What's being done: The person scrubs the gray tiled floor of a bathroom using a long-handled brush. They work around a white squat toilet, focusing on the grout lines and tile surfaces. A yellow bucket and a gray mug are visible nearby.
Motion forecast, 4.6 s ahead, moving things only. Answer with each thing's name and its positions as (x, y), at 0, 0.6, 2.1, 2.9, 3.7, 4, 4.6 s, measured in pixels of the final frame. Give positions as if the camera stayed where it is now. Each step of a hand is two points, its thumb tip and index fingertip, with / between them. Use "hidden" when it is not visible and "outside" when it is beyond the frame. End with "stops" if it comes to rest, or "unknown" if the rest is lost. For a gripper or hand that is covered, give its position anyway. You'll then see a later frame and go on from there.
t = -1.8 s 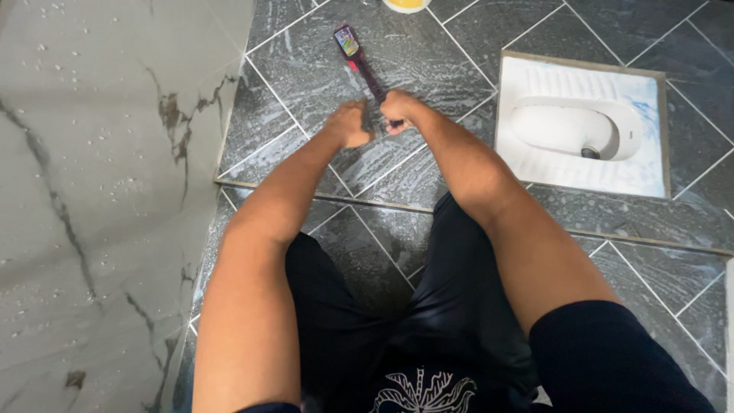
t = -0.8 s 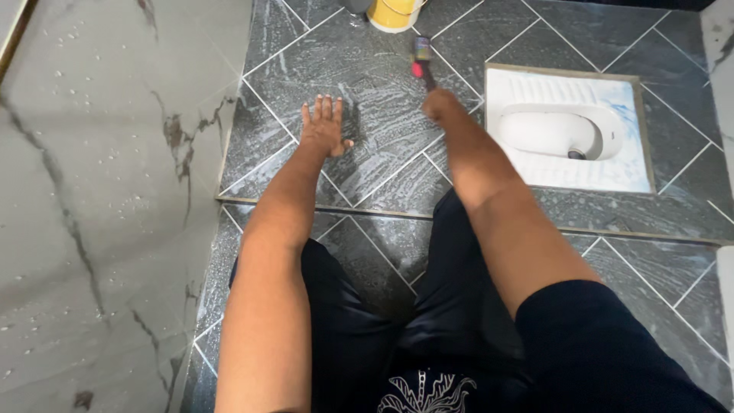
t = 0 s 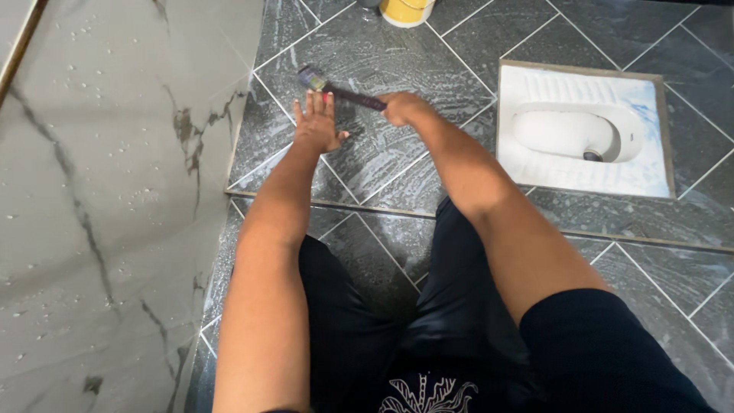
long-handled purple scrub brush: (350, 96) (463, 79) (476, 80) (506, 78) (498, 67) (518, 71) (493, 58)
left hand: (347, 134)/(328, 91) (361, 121)/(341, 89) (402, 120)/(388, 89) (474, 110)/(461, 73) (478, 111)/(468, 76) (479, 110)/(470, 75) (468, 111)/(474, 78)
right hand: (383, 114)/(376, 102) (461, 108)/(465, 104) (477, 115)/(485, 112) (516, 114)/(519, 105) (507, 108)/(511, 96) (525, 106)/(529, 96) (511, 98)/(513, 82)

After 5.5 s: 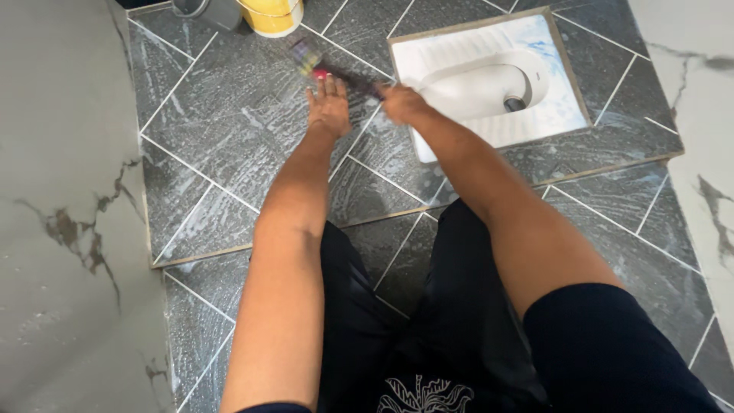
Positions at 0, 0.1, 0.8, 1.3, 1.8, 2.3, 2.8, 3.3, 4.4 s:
long-handled purple scrub brush: (347, 77) (381, 58) (300, 95) (419, 46) (309, 93) (382, 49) (286, 90) (356, 49) (411, 49)
left hand: (342, 117)/(337, 76) (341, 123)/(335, 80) (324, 122)/(322, 93) (321, 126)/(316, 92) (334, 126)/(329, 90) (320, 124)/(316, 93) (316, 127)/(311, 97) (305, 134)/(298, 101) (339, 122)/(334, 90)
right hand: (384, 106)/(381, 86) (403, 92)/(407, 75) (355, 111)/(344, 90) (418, 78)/(433, 66) (365, 114)/(357, 94) (391, 80)/(399, 73) (334, 110)/(327, 91) (384, 79)/(386, 68) (425, 76)/(430, 69)

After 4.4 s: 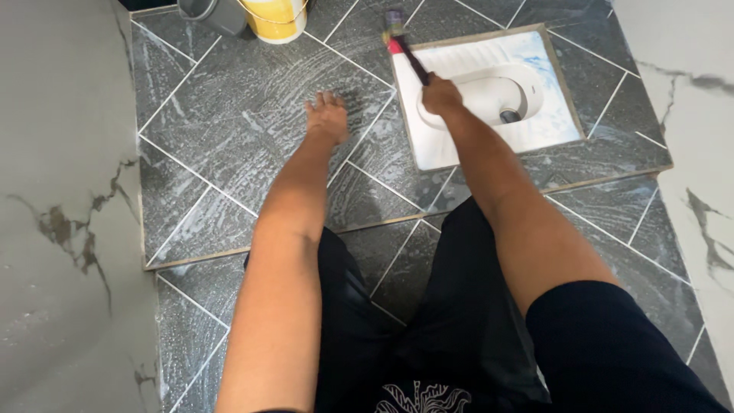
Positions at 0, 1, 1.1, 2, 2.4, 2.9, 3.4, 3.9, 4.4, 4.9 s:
long-handled purple scrub brush: (412, 59) (415, 59) (436, 57) (384, 63) (424, 60) (368, 73) (441, 57) (328, 102) (398, 60) (381, 69)
left hand: (340, 128)/(336, 96) (346, 115)/(330, 82) (341, 115)/(324, 84) (338, 119)/(323, 89) (337, 120)/(324, 89) (352, 120)/(341, 89) (331, 119)/(318, 90) (338, 121)/(329, 95) (327, 124)/(318, 99) (335, 119)/(327, 92)
right hand: (425, 85)/(430, 79) (426, 86)/(438, 84) (436, 83)/(451, 83) (407, 92)/(418, 90) (430, 89)/(441, 91) (400, 101)/(409, 97) (441, 86)/(453, 88) (374, 118)/(381, 107) (408, 90)/(422, 93) (398, 100)/(411, 101)

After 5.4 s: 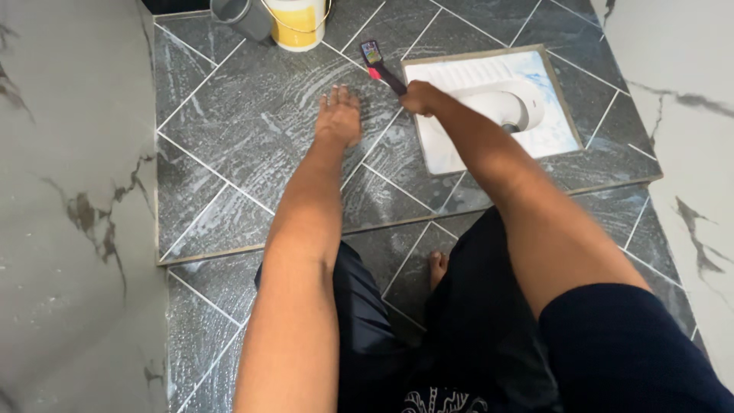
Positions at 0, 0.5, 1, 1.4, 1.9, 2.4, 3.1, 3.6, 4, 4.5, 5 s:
long-handled purple scrub brush: (388, 77) (380, 53) (385, 33) (386, 35) (368, 14) (407, 20) (375, 31) (445, 29) (402, 31) (344, 57) (342, 58)
left hand: (353, 119)/(352, 91) (351, 112)/(340, 82) (355, 94)/(342, 66) (364, 97)/(350, 69) (344, 89)/(326, 62) (357, 91)/(341, 61) (363, 91)/(344, 61) (366, 90)/(349, 60) (359, 93)/(341, 62) (349, 98)/(330, 62) (326, 102)/(314, 66)
right hand: (403, 101)/(414, 105) (398, 93)/(405, 91) (401, 77)/(402, 59) (396, 71)/(398, 60) (372, 58)/(378, 39) (415, 54)/(421, 48) (394, 69)/(395, 51) (445, 56)/(452, 58) (410, 67)/(418, 60) (347, 94)/(359, 95) (347, 81)/(350, 95)

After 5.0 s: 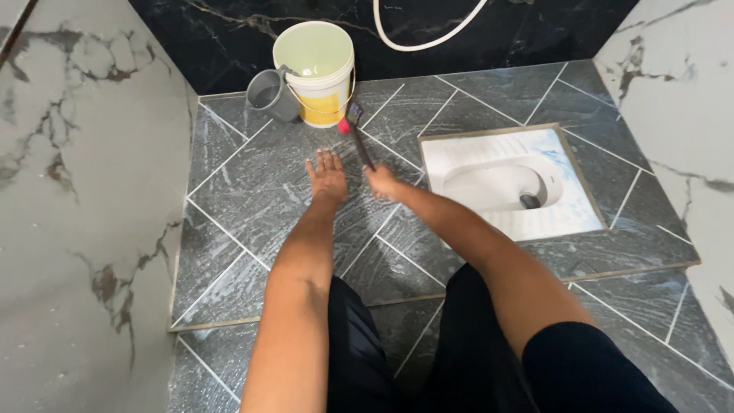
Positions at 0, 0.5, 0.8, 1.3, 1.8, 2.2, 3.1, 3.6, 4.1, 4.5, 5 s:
long-handled purple scrub brush: (359, 145) (373, 126) (434, 128) (400, 143) (441, 136) (491, 134) (468, 134) (492, 134) (477, 129) (414, 129) (505, 128)
left hand: (343, 184)/(332, 153) (331, 183)/(325, 156) (337, 178)/(334, 155) (352, 180)/(351, 155) (362, 182)/(362, 157) (378, 184)/(379, 157) (389, 183)/(393, 152) (411, 179)/(412, 142) (404, 184)/(398, 142) (404, 187)/(401, 144) (395, 184)/(392, 144)
right hand: (363, 165)/(366, 177) (388, 155)/(391, 146) (441, 154)/(446, 152) (415, 181)/(419, 165) (465, 169)/(469, 160) (486, 164)/(489, 161) (487, 164)/(492, 161) (494, 161)/(504, 162) (473, 158)/(482, 160) (437, 159)/(443, 157) (499, 155)/(506, 160)

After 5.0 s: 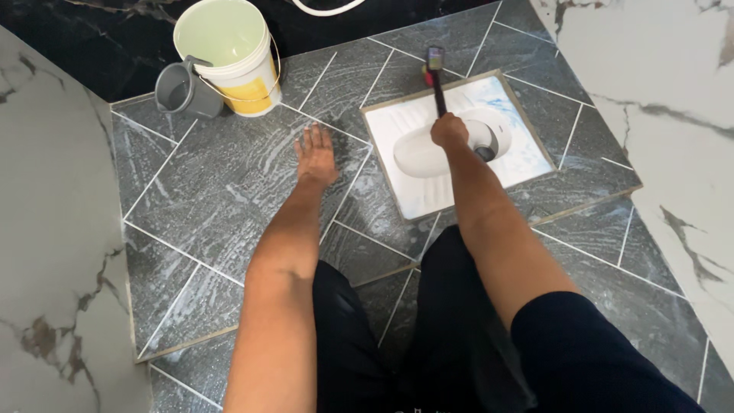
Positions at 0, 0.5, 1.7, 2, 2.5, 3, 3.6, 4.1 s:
long-handled purple scrub brush: (438, 89) (370, 105) (365, 78) (318, 89) (411, 66) (360, 69) (310, 85) (408, 66)
right hand: (436, 120)/(445, 122) (393, 135)/(401, 131) (373, 111)/(382, 110) (353, 118)/(357, 109) (411, 94)/(420, 97) (358, 107)/(368, 112) (341, 115)/(347, 106) (415, 98)/(425, 98)

